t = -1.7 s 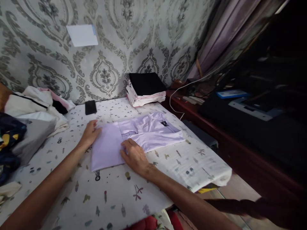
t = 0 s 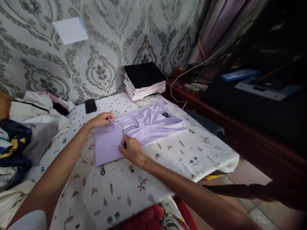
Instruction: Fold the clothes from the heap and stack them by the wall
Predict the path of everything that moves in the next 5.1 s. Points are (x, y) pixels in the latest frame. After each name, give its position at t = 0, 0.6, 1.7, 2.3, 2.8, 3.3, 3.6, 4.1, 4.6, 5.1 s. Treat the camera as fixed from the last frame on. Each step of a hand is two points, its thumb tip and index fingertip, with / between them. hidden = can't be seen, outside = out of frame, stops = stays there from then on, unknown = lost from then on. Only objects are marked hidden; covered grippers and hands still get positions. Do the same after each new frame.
lavender T-shirt: (138, 131) (139, 130) (141, 130) (142, 129) (144, 129) (145, 128) (145, 128) (140, 128) (143, 129) (144, 127)
left hand: (110, 123)/(112, 122) (112, 119)/(114, 119) (111, 124)/(109, 126) (128, 117)/(126, 117) (123, 121)/(126, 115) (108, 123)/(109, 121) (103, 123)/(105, 123) (141, 152)/(139, 149) (136, 144)/(137, 146) (135, 134)/(140, 135)
right hand: (122, 147)/(121, 146) (121, 133)/(115, 134) (124, 134)/(121, 130) (141, 133)/(135, 123) (136, 125)/(130, 121) (126, 123)/(123, 119) (125, 122)/(122, 120) (141, 135)/(147, 141) (137, 131)/(140, 131) (147, 137)/(140, 137)

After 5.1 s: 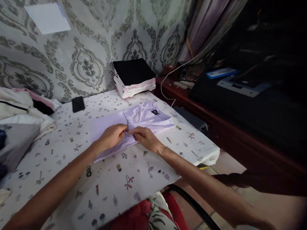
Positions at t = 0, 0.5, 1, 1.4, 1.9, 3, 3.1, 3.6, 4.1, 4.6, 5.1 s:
lavender T-shirt: (132, 125) (134, 127) (135, 125) (134, 126) (134, 125) (133, 127) (133, 128) (135, 126) (132, 127) (119, 134) (121, 132)
left hand: (123, 133)/(128, 133) (120, 132)/(118, 132) (119, 129)/(126, 128) (116, 130)/(116, 129) (113, 129)/(114, 128) (115, 112)/(116, 113) (113, 112)/(114, 112) (96, 118)/(95, 122) (98, 128)/(95, 130) (87, 134)/(86, 128) (111, 111)/(110, 110)
right hand: (135, 135)/(128, 136) (126, 128)/(125, 126) (126, 129)/(122, 130) (124, 129)/(124, 127) (121, 125)/(121, 128) (118, 136)/(114, 127) (118, 138)/(117, 129) (111, 122)/(116, 114) (115, 119)/(116, 116) (100, 127)/(103, 125) (124, 114)/(115, 114)

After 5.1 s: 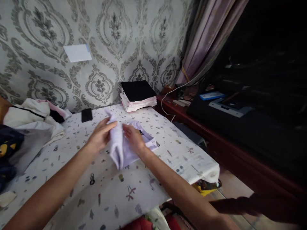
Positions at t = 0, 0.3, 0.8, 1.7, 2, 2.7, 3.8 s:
lavender T-shirt: (126, 142) (136, 143) (135, 141) (134, 144) (134, 144) (133, 143) (111, 160)
left hand: (120, 122)/(118, 121) (133, 133)/(133, 134) (140, 149)/(139, 137) (139, 121)/(140, 120) (137, 120)/(136, 122) (134, 138)/(135, 130) (94, 159)/(96, 153)
right hand: (129, 126)/(121, 125) (147, 126)/(133, 130) (145, 130)/(141, 124) (140, 148)/(141, 138) (137, 153)/(132, 144) (142, 145)/(137, 139) (133, 141)/(130, 139)

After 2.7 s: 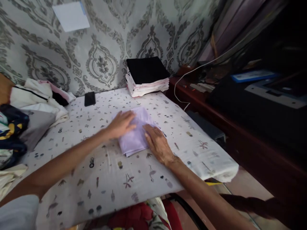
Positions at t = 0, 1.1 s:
lavender T-shirt: (136, 131) (110, 147)
left hand: (137, 126)/(139, 117) (91, 145)/(95, 139)
right hand: (145, 135)/(140, 127) (135, 129)/(133, 126)

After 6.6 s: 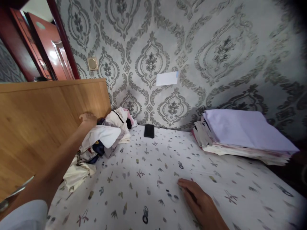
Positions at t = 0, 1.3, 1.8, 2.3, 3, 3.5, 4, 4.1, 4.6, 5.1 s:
white sleeveless top with black stripes: hidden (178, 203) (179, 203) (185, 190) (173, 200) (174, 200) (174, 200) (175, 195) (171, 190) (169, 189)
right hand: (183, 188)/(177, 185) (193, 184)/(186, 176) (224, 200)/(218, 188) outside (229, 204)/(228, 201) unknown

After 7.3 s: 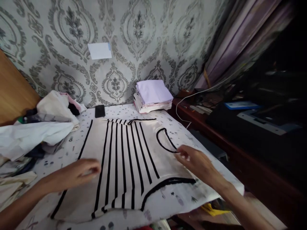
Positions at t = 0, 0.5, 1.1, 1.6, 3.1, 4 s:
right hand: (174, 154)/(174, 154) (132, 124)/(129, 121) (152, 120)/(151, 117) (159, 126)/(157, 122) (166, 194)/(158, 185) (149, 121)/(147, 117)

